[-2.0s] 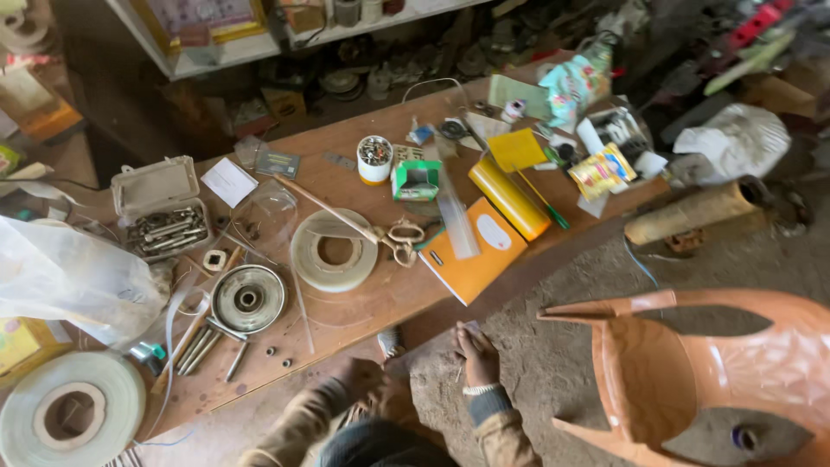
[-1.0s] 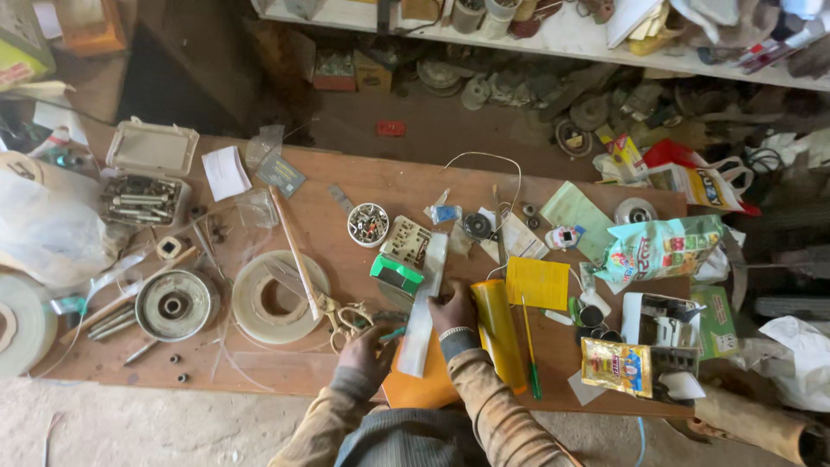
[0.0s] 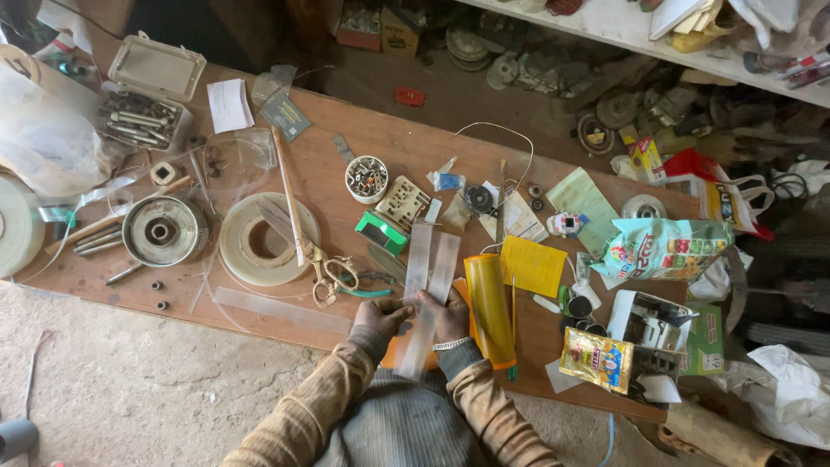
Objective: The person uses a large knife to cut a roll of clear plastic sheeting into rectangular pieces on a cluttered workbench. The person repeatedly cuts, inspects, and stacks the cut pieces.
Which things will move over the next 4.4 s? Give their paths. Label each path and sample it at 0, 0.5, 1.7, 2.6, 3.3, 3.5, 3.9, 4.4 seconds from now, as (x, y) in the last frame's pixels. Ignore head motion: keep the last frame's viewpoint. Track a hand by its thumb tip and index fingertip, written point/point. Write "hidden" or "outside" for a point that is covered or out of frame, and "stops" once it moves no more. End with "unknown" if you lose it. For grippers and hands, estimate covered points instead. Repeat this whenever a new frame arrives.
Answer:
clear plastic strip: (415, 279) (421, 328) outside outside (121, 438) (137, 415) (201, 397) (159, 362)
clear plastic strips stack: (429, 305) (441, 291) (437, 307) stops
left hand: (412, 309)/(410, 308) (420, 317)/(421, 317) outside outside outside outside (198, 420)/(193, 394) (172, 398)/(170, 373)
right hand: (426, 293)/(426, 289) (463, 295)/(449, 284) (206, 445)/(202, 455) outside (245, 455)/(242, 465) (244, 443)/(243, 454) (224, 414)/(232, 428) (187, 402)/(196, 414)

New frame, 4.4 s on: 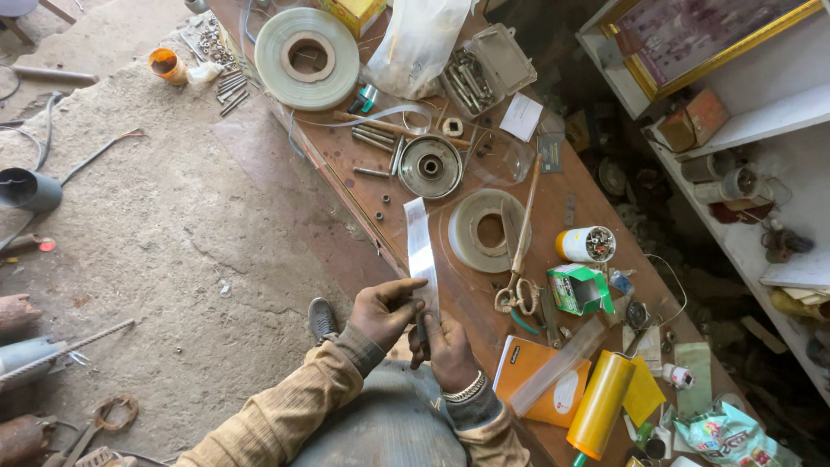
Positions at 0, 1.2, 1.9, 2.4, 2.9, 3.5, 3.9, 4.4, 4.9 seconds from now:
clear plastic strip: (423, 266) (435, 221) (465, 166) (472, 159) (471, 145) (474, 150) (476, 163) stops
large brass-handled scissors: (516, 274) (508, 279) (489, 279) (478, 272) (473, 274) (475, 279) (473, 281) stops
left hand: (419, 301)/(426, 280) (429, 236)/(436, 210) (456, 200)/(463, 168) (464, 182)/(471, 148) (466, 189)/(472, 157) (470, 197)/(479, 165) (471, 197)/(479, 166) (473, 199)/(482, 166) (475, 203)/(486, 170)
right hand: (428, 312)/(412, 323) (521, 299)/(526, 289) (487, 314)/(476, 314) (475, 296)/(461, 305) (470, 297)/(458, 306) (470, 300)/(459, 309) (464, 297)/(456, 311) (454, 302)/(453, 318) (456, 299)/(453, 314)

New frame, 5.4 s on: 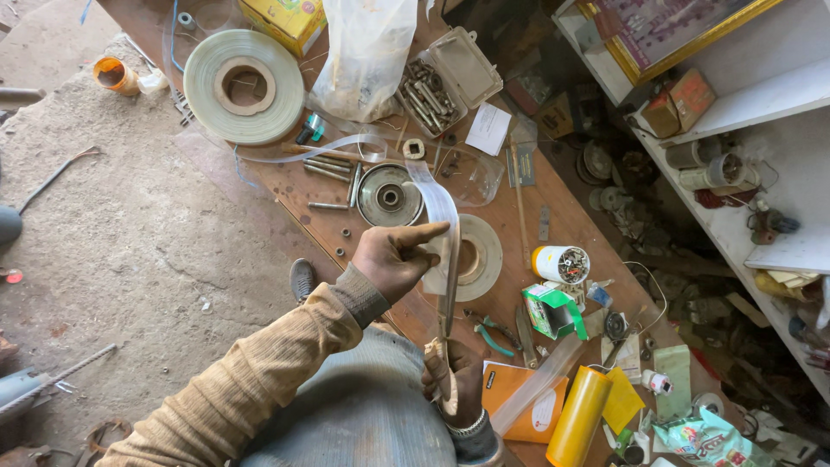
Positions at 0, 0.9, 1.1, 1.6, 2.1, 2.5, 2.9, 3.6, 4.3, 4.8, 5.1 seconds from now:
clear plastic strip: (440, 214) (438, 227) (439, 224) (442, 231) (445, 233) (449, 234) (449, 240) (449, 243) (417, 262) (411, 263) (403, 252)
large brass-handled scissors: (445, 324) (441, 325) (442, 325) (441, 325) (441, 324) (443, 319) (440, 324) (438, 327) (437, 346) (435, 347) (433, 340)
left hand: (434, 260)/(446, 224) (430, 265)/(441, 230) (431, 266)/(442, 230) (434, 273)/(446, 237) (431, 276)/(444, 243) (430, 287)/(447, 256) (427, 289)/(444, 259) (422, 300)/(440, 273) (376, 188)/(432, 224) (409, 207)/(424, 227) (399, 147)/(417, 183)
right hand: (429, 351)/(426, 361) (423, 350)/(424, 367) (426, 348)/(424, 365) (421, 347)/(423, 368) (422, 342)/(420, 362) (435, 337)/(419, 356) (422, 338)/(416, 363) (426, 339)/(417, 363) (426, 383)/(427, 384) (426, 383)/(424, 382) (423, 381)/(422, 376)

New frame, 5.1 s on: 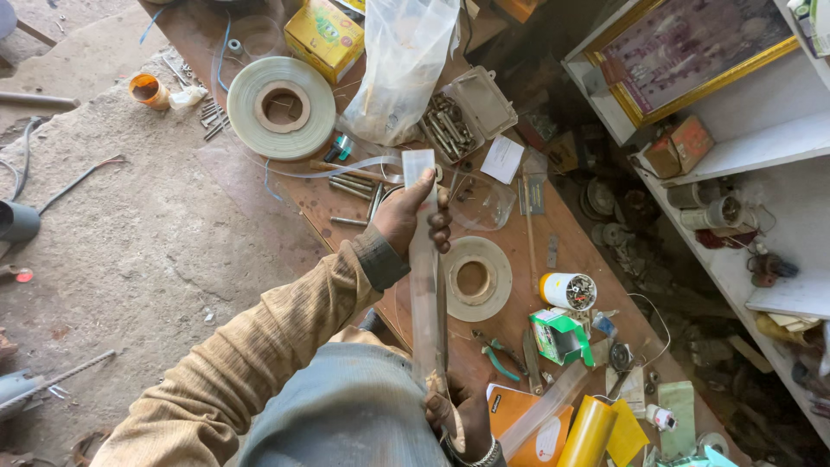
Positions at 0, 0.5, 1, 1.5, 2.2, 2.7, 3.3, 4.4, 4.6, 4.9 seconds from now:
clear plastic strip: (424, 266) (429, 259) (428, 258) (428, 258) (432, 259) (432, 259) (436, 256) (443, 262) stops
large brass-handled scissors: (441, 357) (437, 352) (433, 351) (435, 346) (434, 344) (436, 337) (434, 337) (436, 336) stops
left hand: (427, 169)/(441, 203) (444, 162)/(447, 195) (452, 164)/(450, 196) (453, 163)/(451, 199) (458, 165)/(455, 204) (463, 169)/(459, 203) (463, 172)/(463, 204) (476, 188)/(478, 217) (476, 188)/(477, 218) (479, 188)/(490, 217)
right hand: (431, 396)/(428, 392) (420, 388)/(421, 395) (410, 383)/(412, 391) (414, 382)/(414, 382) (406, 377)/(408, 386) (415, 376)/(415, 380) (406, 369)/(409, 379) (408, 363)/(405, 365) (409, 363)/(407, 369) (418, 366)/(413, 371)

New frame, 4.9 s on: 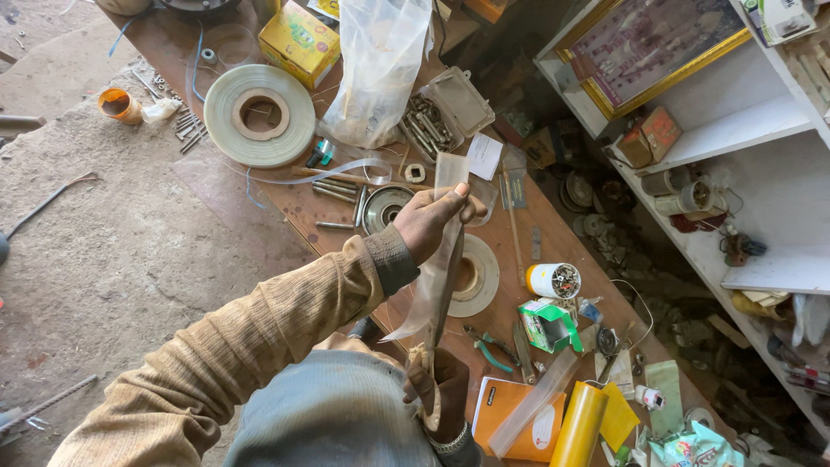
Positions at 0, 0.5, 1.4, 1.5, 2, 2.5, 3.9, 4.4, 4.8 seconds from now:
left hand: (463, 186)/(476, 214) (471, 196)/(491, 218) (459, 193)/(471, 212) (456, 193)/(465, 213) (430, 182)/(456, 195) (417, 189)/(466, 188) (440, 219)/(437, 207) (448, 235)/(445, 225) (444, 232)/(441, 224)

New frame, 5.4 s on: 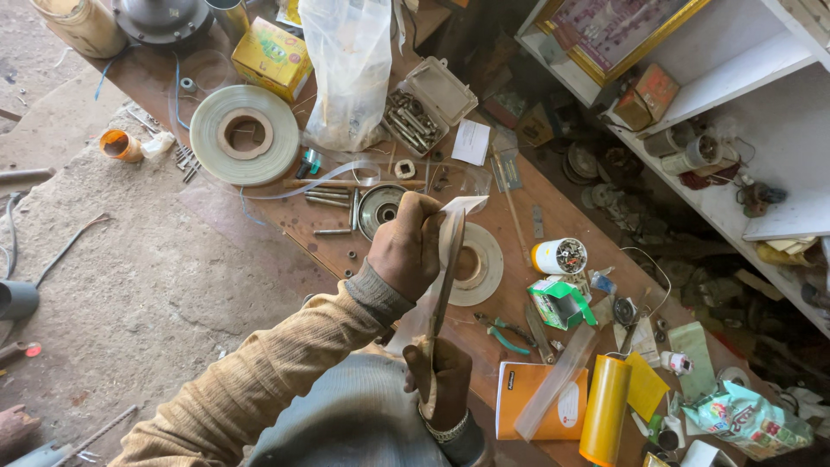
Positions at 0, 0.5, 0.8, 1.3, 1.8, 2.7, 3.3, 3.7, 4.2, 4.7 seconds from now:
clear plastic strip: (445, 259) (452, 254) (452, 252) (459, 255) (463, 258) (458, 248) (400, 213) (371, 255) (428, 317) (433, 325)
large brass-handled scissors: (434, 322) (444, 310) (445, 306) (453, 295) (463, 284) (468, 254) (494, 269) (486, 253) (507, 260) (507, 260)
left hand: (439, 217)/(434, 210) (446, 223)/(438, 219) (449, 222)/(441, 220) (454, 232)/(446, 230) (461, 239)/(453, 240) (461, 226)/(455, 231) (398, 186)/(393, 189) (367, 221)/(364, 224) (399, 290)/(397, 295) (404, 311)/(400, 319)
right hand: (411, 349)/(410, 357) (416, 338)/(413, 347) (416, 335)/(415, 345) (424, 323)/(426, 343) (452, 306)/(440, 308) (456, 272)/(449, 279) (474, 288)/(489, 296) (478, 282)/(483, 283) (454, 352)/(451, 348) (473, 350)/(479, 348)

